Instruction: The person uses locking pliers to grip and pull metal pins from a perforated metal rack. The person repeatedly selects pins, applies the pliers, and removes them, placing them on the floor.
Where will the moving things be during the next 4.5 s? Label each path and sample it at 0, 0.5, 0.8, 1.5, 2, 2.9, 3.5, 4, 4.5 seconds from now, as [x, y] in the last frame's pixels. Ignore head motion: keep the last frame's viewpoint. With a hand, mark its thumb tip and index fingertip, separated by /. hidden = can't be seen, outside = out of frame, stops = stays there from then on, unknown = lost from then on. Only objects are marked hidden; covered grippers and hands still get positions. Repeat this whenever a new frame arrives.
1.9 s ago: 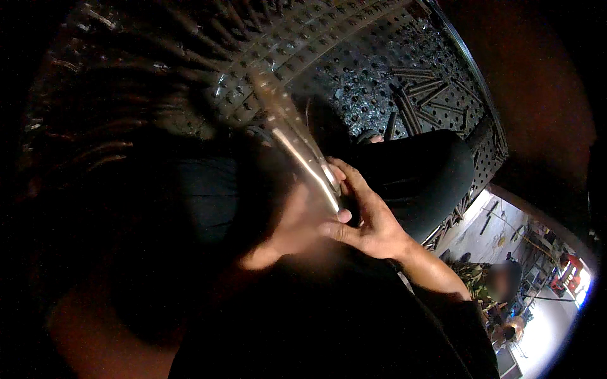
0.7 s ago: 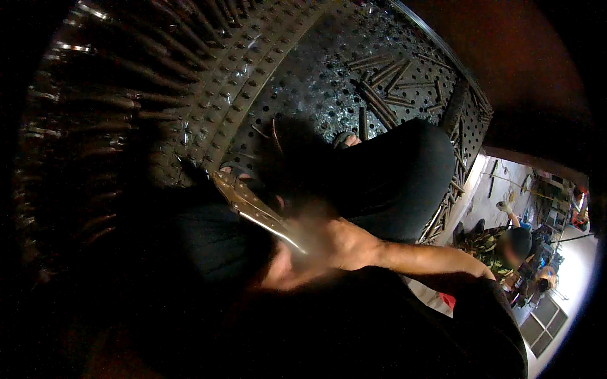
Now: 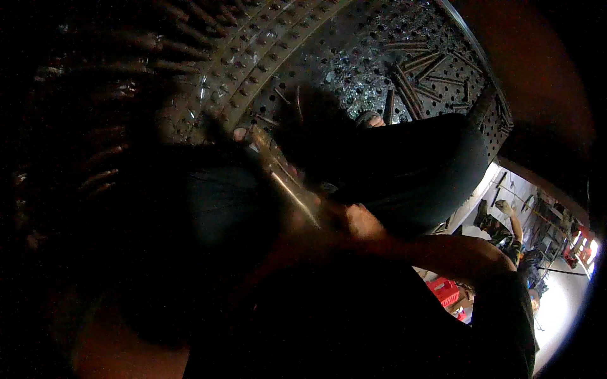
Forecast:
metal locking pliers: [282, 175] [282, 166] [281, 144] [345, 172] [323, 146] [310, 139] [321, 145] [303, 133] [243, 138]
left hand: [329, 233]/[315, 192] [327, 218]/[314, 186] [307, 205]/[285, 179] [311, 224]/[307, 219] [315, 210]/[286, 208] [306, 212]/[294, 196] [296, 222]/[279, 207] [312, 210]/[294, 150] [283, 167]/[298, 100]
right hand: [330, 236]/[321, 211] [327, 220]/[318, 193] [316, 215]/[309, 189] [322, 235]/[316, 217] [317, 228]/[307, 230] [314, 212]/[307, 206] [320, 224]/[328, 250] [310, 202]/[315, 203] [366, 164]/[348, 170]

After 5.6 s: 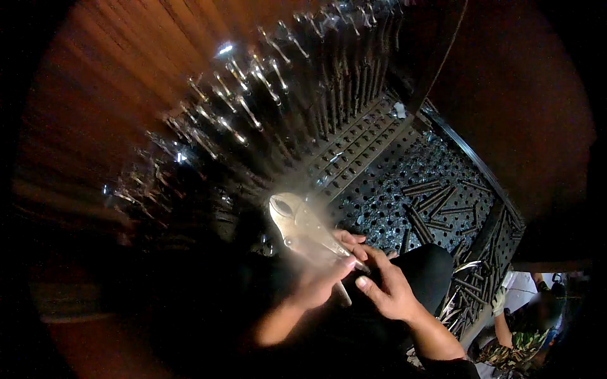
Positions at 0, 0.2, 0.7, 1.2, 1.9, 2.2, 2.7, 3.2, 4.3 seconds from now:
metal locking pliers: [311, 237] [304, 221] [295, 208] [277, 208] [263, 233] [269, 232] [292, 238] [307, 244] [300, 236]
metal spring with hooked rod: hidden hidden hidden hidden [331, 240] [334, 239] [391, 190] [368, 209] [370, 220]
left hand: [351, 260]/[351, 238] [347, 244]/[354, 230] [333, 230]/[344, 223] [308, 221]/[321, 214] [274, 239]/[288, 235] [283, 239]/[294, 234] [305, 260]/[308, 236] [323, 268]/[327, 240] [323, 271]/[327, 260]
right hand: [360, 279]/[362, 254] [365, 272]/[366, 261] [361, 261]/[355, 254] [386, 239]/[377, 223] [327, 247]/[334, 242] [332, 247]/[339, 236] [391, 212]/[381, 213] [377, 237]/[359, 214] [390, 230]/[367, 205]

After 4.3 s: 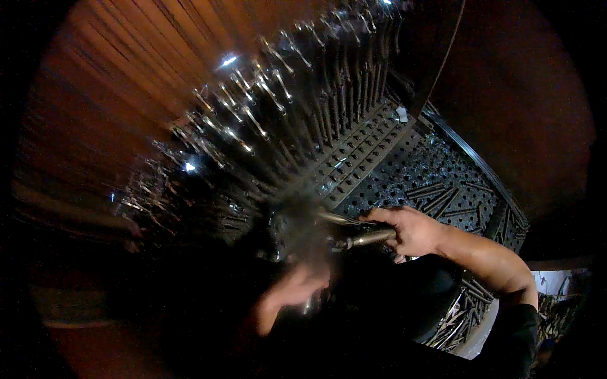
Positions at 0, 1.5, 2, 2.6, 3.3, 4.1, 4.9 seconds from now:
metal locking pliers: [305, 248] [340, 142] [349, 137] [346, 145] [340, 131] [315, 128] [312, 129]
left hand: [327, 279]/[330, 269] [365, 152]/[351, 138] [315, 81]/[281, 62] [304, 61]/[288, 52] [290, 57]/[277, 53] [295, 71]/[292, 71] [296, 75]/[293, 77]
right hand: [386, 244]/[365, 221] [360, 186]/[365, 146] [354, 182]/[346, 150] [356, 188]/[344, 156] [346, 169]/[339, 143] [325, 163]/[319, 138] [322, 163]/[317, 136]

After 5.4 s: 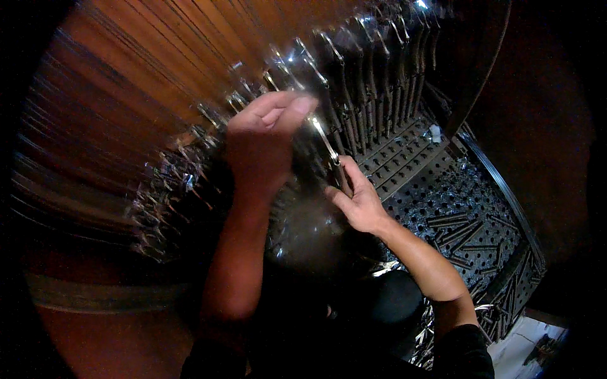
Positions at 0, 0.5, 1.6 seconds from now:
left hand: [302, 98]/[302, 97] [309, 101]/[311, 99] [353, 171]/[337, 154]

